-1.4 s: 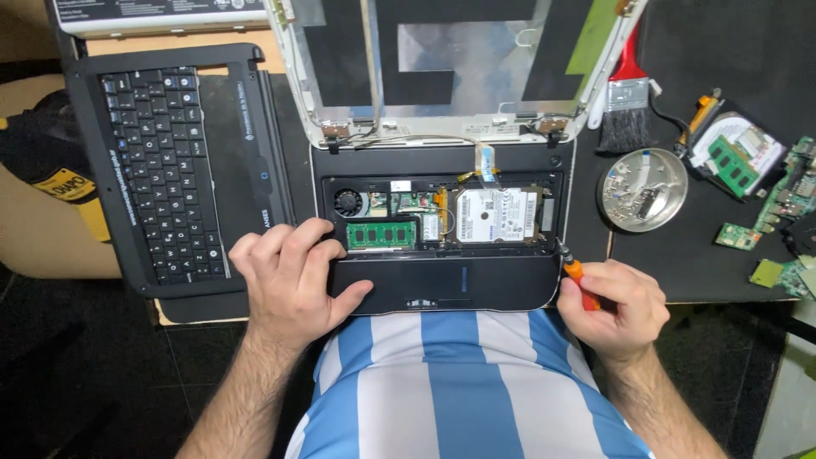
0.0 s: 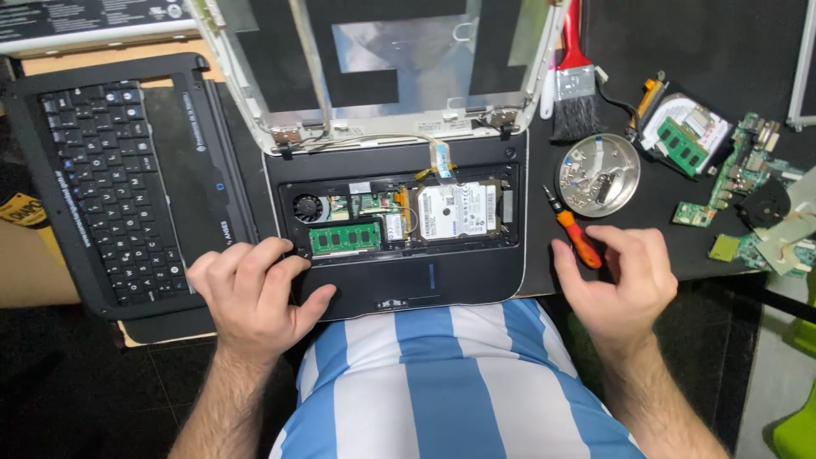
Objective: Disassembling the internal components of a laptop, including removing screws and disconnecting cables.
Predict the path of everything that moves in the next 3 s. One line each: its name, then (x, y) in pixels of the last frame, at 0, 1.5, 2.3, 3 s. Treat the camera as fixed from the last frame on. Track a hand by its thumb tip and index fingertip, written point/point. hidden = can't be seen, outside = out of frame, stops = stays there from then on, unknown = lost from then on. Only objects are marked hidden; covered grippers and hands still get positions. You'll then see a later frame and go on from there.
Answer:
black laptop screen bezel: (138, 186) (138, 186) (162, 188) (121, 171)
left hand: (331, 290)/(298, 264) (189, 254)/(110, 241) (103, 244)/(27, 225) (188, 244)/(76, 209)
right hand: (560, 234)/(591, 232) (422, 284)/(415, 275) (275, 341)/(259, 327) (230, 326)/(221, 305)

